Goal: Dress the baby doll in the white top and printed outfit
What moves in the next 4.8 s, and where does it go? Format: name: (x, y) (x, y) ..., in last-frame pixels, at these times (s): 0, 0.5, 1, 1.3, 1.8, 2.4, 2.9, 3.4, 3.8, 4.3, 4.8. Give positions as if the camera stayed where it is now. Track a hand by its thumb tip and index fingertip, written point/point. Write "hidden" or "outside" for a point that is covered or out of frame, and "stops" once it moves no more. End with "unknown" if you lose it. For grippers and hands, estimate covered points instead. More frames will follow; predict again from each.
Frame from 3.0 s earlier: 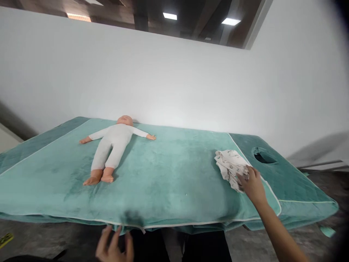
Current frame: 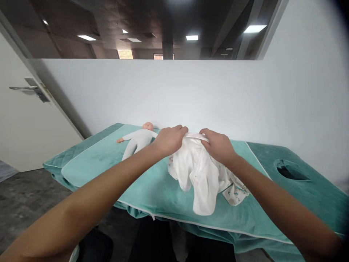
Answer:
white long-sleeved baby top: (196, 167) (194, 151) (185, 165) (184, 161) (182, 160) (186, 160) (188, 162) (184, 163) stops
left hand: (181, 138)/(186, 137) (170, 138)/(172, 139) (168, 145)/(164, 146) (168, 146)/(167, 144) (192, 177)/(193, 170) (206, 175)/(202, 171) (176, 158)/(177, 155) (155, 156)/(154, 156) (153, 151)/(151, 151) (151, 153)/(151, 146) (157, 153)/(160, 151)
right hand: (202, 141)/(199, 137) (219, 146)/(214, 143) (203, 151)/(206, 153) (197, 149)/(202, 149) (212, 156)/(215, 157) (221, 161)/(219, 157) (220, 161)/(218, 159) (213, 159)/(211, 156) (161, 168)/(161, 166) (169, 158)/(168, 159) (168, 165)/(167, 161)

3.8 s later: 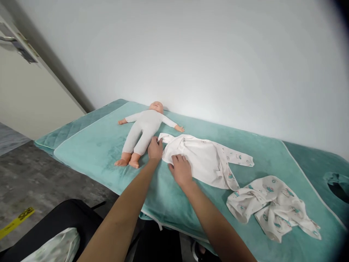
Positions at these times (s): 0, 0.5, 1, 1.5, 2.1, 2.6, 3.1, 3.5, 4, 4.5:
left hand: (161, 139)/(159, 138) (158, 141)/(159, 133) (167, 143)/(170, 140) (168, 140)/(167, 140) (167, 140)/(167, 140) (174, 157)/(172, 152) (170, 161)/(171, 156) (164, 163)/(166, 158) (165, 166)/(168, 160) (164, 166)/(168, 160)
right hand: (171, 164)/(171, 160) (184, 156)/(183, 156) (181, 161)/(180, 155) (187, 146)/(188, 141) (187, 142)/(188, 133) (188, 152)/(189, 146) (202, 180)/(201, 172) (212, 187)/(210, 186) (189, 152)/(189, 146) (187, 145)/(189, 139)

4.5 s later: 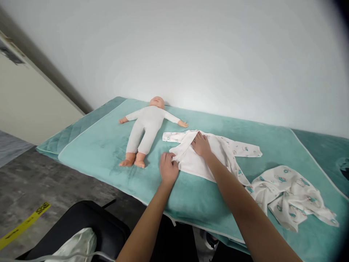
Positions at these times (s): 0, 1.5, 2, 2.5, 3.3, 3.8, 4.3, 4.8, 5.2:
baby doll: (149, 120) (149, 120) (151, 124) (155, 126) (211, 153) (208, 152) (212, 155) (214, 155) (215, 156)
white long-sleeved baby top: (203, 155) (207, 158) (196, 156) (196, 156) (196, 156) (192, 156) (194, 157) (190, 151) (189, 151)
right hand: (192, 140)/(194, 133) (196, 132)/(196, 134) (155, 106)/(157, 109) (159, 104)/(158, 105) (222, 130)/(227, 124) (181, 140)/(182, 135) (190, 132)/(192, 130) (188, 135)/(194, 134) (188, 136)/(193, 134)

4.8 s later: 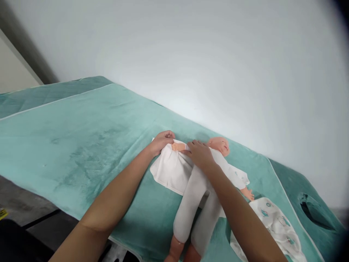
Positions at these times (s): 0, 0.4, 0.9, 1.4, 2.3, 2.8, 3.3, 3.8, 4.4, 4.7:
baby doll: (206, 178) (206, 178) (205, 178) (204, 177) (200, 168) (198, 169) (198, 170) (197, 168) (189, 160) (191, 161)
white long-sleeved baby top: (180, 167) (178, 167) (178, 170) (179, 169) (185, 161) (204, 169) (201, 170) (211, 184) (204, 180) (211, 181)
left hand: (173, 143)/(173, 139) (174, 143)/(177, 140) (180, 152)/(186, 150) (184, 149)/(187, 146) (189, 138)/(188, 140) (225, 191)/(223, 184) (195, 192)/(192, 189) (228, 167)/(238, 163) (221, 155)/(225, 155) (220, 155)/(221, 156)
right hand: (183, 150)/(188, 150) (181, 151)/(187, 149) (184, 151)/(186, 151) (210, 159)/(208, 153) (214, 171)/(213, 163) (216, 172)/(211, 161) (215, 171)/(210, 160) (214, 182)/(210, 169) (216, 172)/(222, 177) (235, 169)/(234, 173)

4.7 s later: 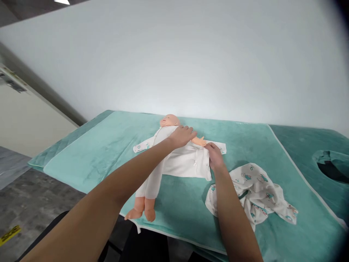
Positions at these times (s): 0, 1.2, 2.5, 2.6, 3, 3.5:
baby doll: (162, 148) (168, 148) (165, 154) (165, 154) (165, 154) (169, 152)
white long-sleeved baby top: (185, 160) (185, 156) (165, 150) (168, 151) (165, 154) (169, 150)
left hand: (187, 136)/(192, 137) (200, 146)/(202, 141) (155, 149)/(153, 154) (153, 150)/(150, 158) (146, 152)/(149, 157) (155, 153)/(159, 145)
right hand: (204, 144)/(207, 149) (198, 151)/(197, 142) (164, 171)/(167, 175) (159, 182)/(164, 185) (183, 161)/(184, 162) (181, 144)/(179, 143)

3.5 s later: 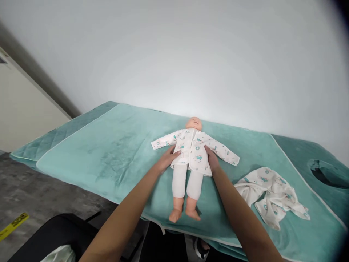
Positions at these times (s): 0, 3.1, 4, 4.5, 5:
baby doll: (191, 151) (228, 163) stops
printed baby pants: (270, 194) (208, 197) (198, 168) (194, 169) (193, 165)
left hand: (181, 151)/(180, 144) (217, 242)/(226, 226) (189, 172)/(186, 167) (268, 140)/(244, 140) (244, 109)/(224, 125)
right hand: (204, 145)/(199, 143) (244, 255)/(237, 231) outside/(300, 224) (249, 191)/(236, 168) (233, 214)/(251, 201)

